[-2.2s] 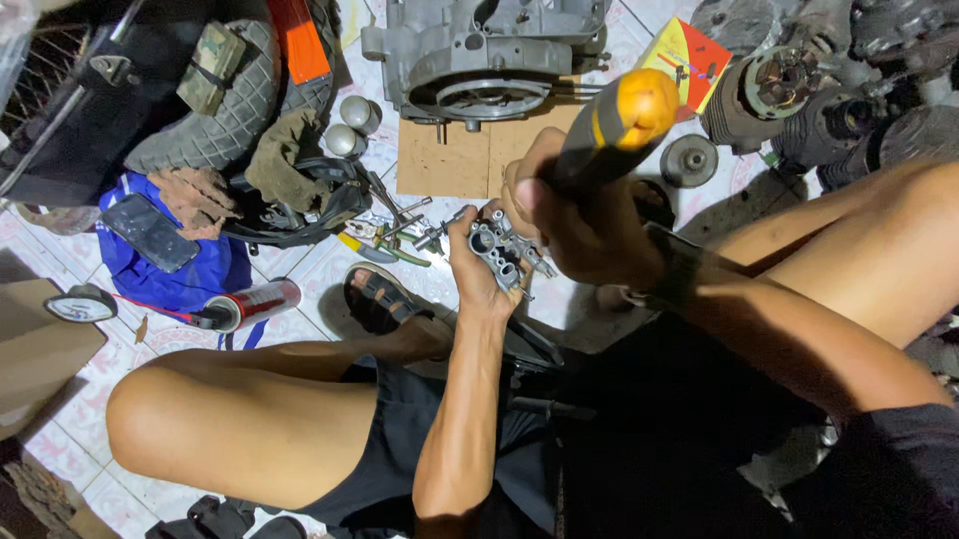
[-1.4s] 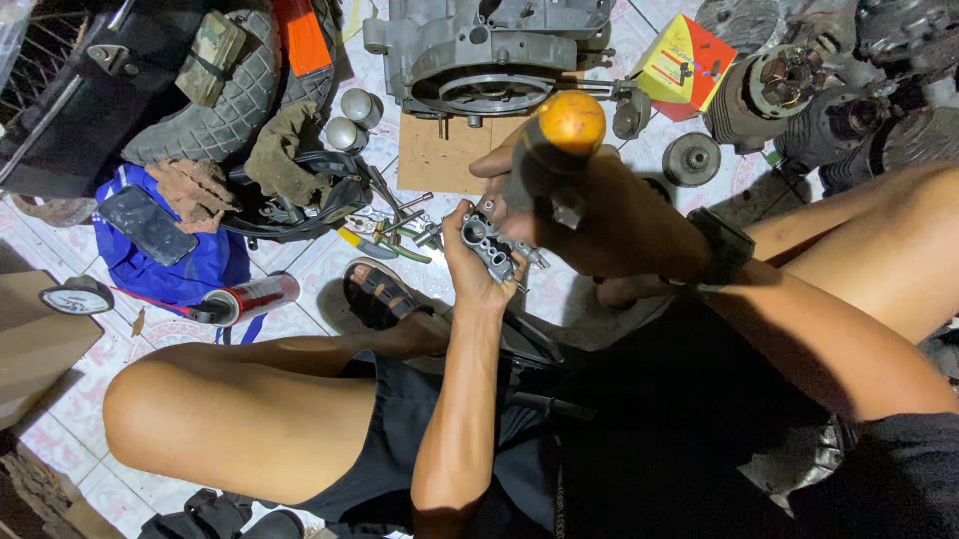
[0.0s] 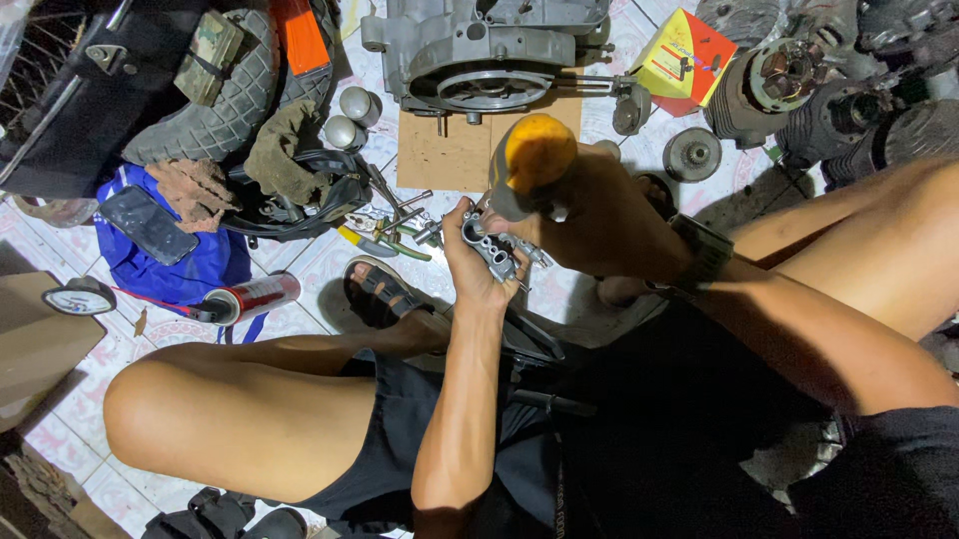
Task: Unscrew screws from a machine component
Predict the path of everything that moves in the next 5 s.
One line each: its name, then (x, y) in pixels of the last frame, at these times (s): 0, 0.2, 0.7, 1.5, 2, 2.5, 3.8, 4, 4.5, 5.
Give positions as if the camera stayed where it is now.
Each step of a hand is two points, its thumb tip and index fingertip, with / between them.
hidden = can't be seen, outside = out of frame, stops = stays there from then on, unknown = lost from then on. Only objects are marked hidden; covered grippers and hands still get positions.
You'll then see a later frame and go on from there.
screwdriver with grey and orange handle: (527, 171) (534, 171) (514, 161) (524, 152) (523, 174) (528, 175) (510, 182) (510, 167) (531, 165) (521, 186)
left hand: (469, 200)/(490, 222) (465, 199)/(489, 220) (464, 194)/(490, 202) (465, 203)/(493, 201) (465, 209)/(493, 209) (470, 196)/(494, 209) (476, 199)/(501, 199) (470, 198)/(496, 196) (472, 203)/(495, 209) (473, 205)/(496, 209)
right hand: (525, 210)/(544, 215) (535, 200)/(543, 206) (483, 223)/(510, 212) (485, 216)/(504, 195) (515, 209)/(520, 212) (497, 215)/(523, 202) (503, 215)/(517, 205) (503, 214)/(506, 205) (504, 212)/(531, 211) (505, 219)/(516, 209)

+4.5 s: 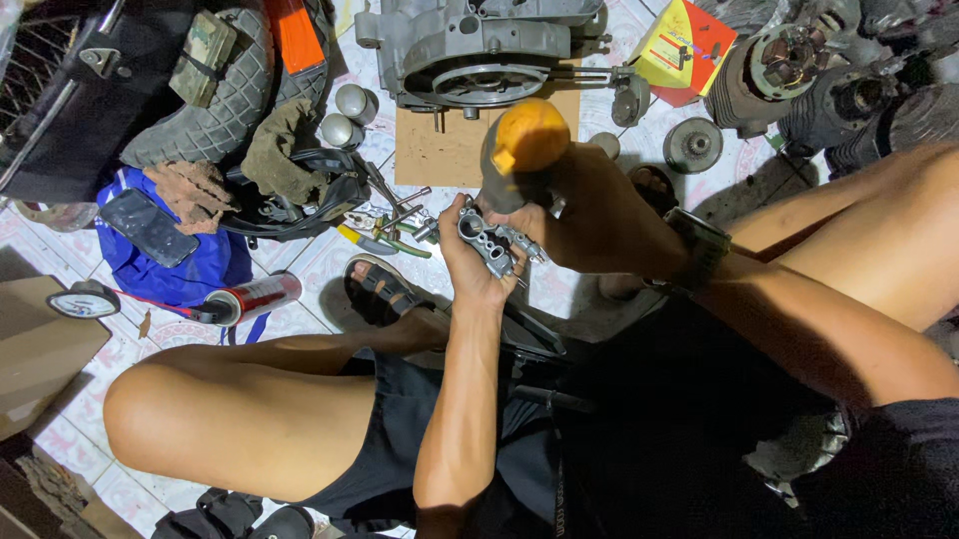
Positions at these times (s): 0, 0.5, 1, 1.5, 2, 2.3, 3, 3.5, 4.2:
screwdriver with grey and orange handle: (518, 160) (509, 181) (526, 168) (514, 171) (499, 170) (521, 168) (521, 150) (510, 161) (502, 161)
right hand: (492, 208)/(520, 206) (494, 216)/(505, 205) (487, 212)/(512, 201) (495, 207)/(510, 207) (498, 217)/(498, 198) (504, 215)/(522, 194) (495, 201)/(520, 196) (485, 215)/(503, 196) (495, 202)/(511, 177)

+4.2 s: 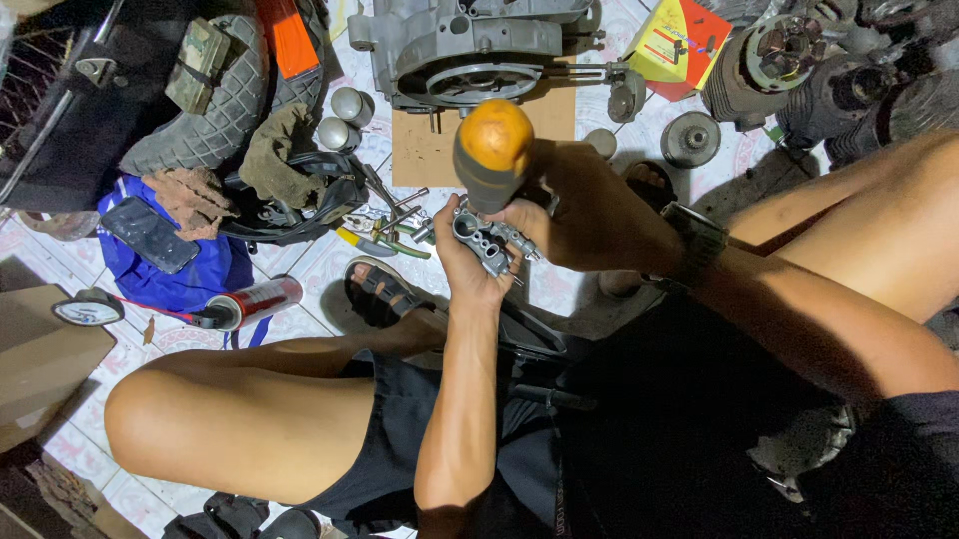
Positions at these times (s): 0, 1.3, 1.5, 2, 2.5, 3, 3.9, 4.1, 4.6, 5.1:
screwdriver with grey and orange handle: (490, 160) (498, 148) (501, 163) (496, 175) (495, 160) (488, 162) (513, 171) (497, 177) (498, 178) (486, 142)
right hand: (484, 202)/(500, 177) (474, 212)/(469, 192) (483, 213)/(487, 186) (477, 217)/(483, 196) (468, 214)/(477, 190) (469, 227)/(474, 196) (485, 219)/(492, 189) (481, 209)/(479, 203) (469, 209)/(491, 193) (469, 224)/(472, 186)

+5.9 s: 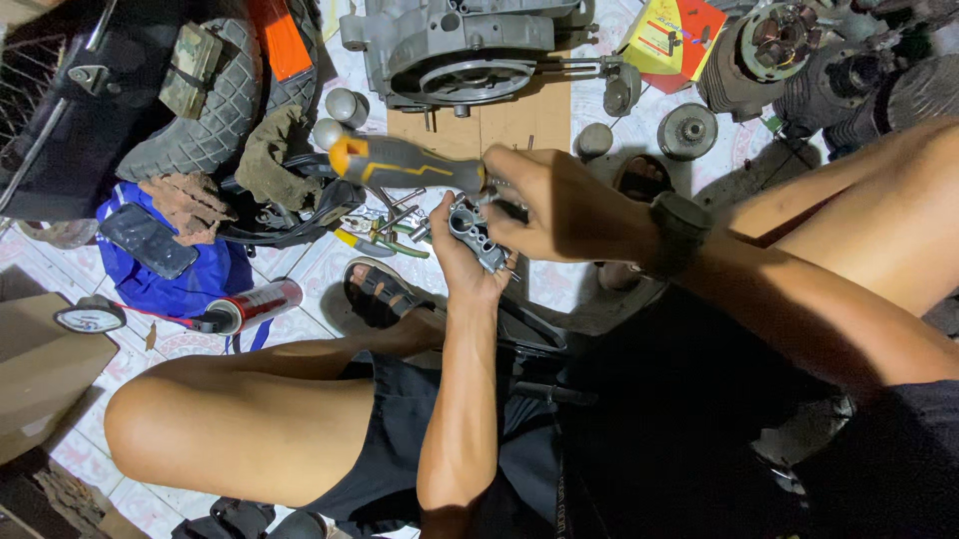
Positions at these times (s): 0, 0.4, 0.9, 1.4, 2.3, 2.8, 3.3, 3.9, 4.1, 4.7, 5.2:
silver carburetor body: (477, 235) (478, 242) (476, 240) (475, 220) (441, 226) (441, 224) (441, 225) (455, 219) (457, 223) (470, 225) (465, 231)
screwdriver with grey and orange handle: (447, 172) (449, 209) (445, 202) (463, 105) (530, 142) (521, 139) (536, 143) (608, 86) (624, 51) (574, 81) (509, 151)
small brass screw: hidden hidden hidden (454, 162) (496, 155) (488, 156) (484, 147) stops
left hand: (451, 197)/(474, 204) (448, 186)/(471, 199) (445, 190)/(468, 213) (432, 197)/(471, 192) (398, 208)/(425, 204) (397, 205)/(422, 200) (401, 207)/(425, 202) (410, 196)/(436, 188) (410, 198)/(436, 195) (425, 196)/(455, 193) (415, 203)/(444, 177)
right hand: (494, 219)/(480, 192) (485, 224)/(494, 211) (487, 217)/(493, 209) (471, 152)/(473, 139) (513, 158)/(518, 165) (498, 158)/(507, 167) (518, 168)/(520, 173) (589, 103)/(576, 101) (618, 71)/(587, 55) (561, 116)/(540, 73) (524, 168)/(528, 168)

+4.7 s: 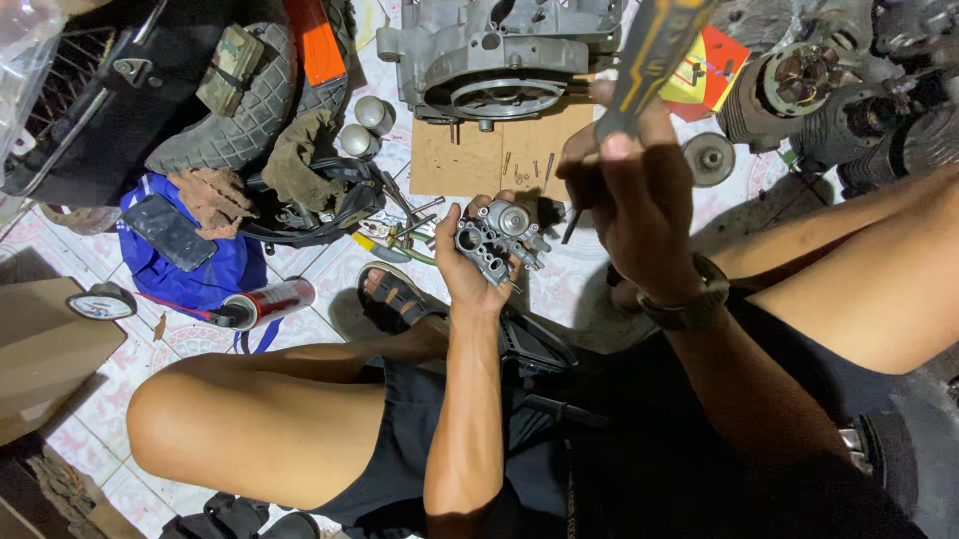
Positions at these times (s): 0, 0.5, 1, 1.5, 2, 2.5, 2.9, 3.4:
silver carburetor body: (498, 238) (493, 244) (476, 244) (478, 240) (493, 242) (474, 241) (479, 243) (474, 234)
screwdriver with grey and orange handle: (626, 108) (544, 169) (517, 196) (519, 198) (527, 204) (511, 206) (518, 211) (535, 180)
left hand: (455, 207)/(485, 206) (446, 213)/(476, 190) (430, 221)/(458, 181) (431, 216)/(458, 179) (447, 213)/(474, 179) (429, 218)/(454, 181) (432, 219)/(461, 186) (424, 215)/(460, 194)
right hand: (612, 140)/(591, 98) (558, 186)/(561, 186) (529, 210)/(534, 179) (538, 216)/(534, 185) (535, 227)/(537, 197) (551, 216)/(555, 221) (544, 224)/(532, 177) (526, 209)/(526, 172)

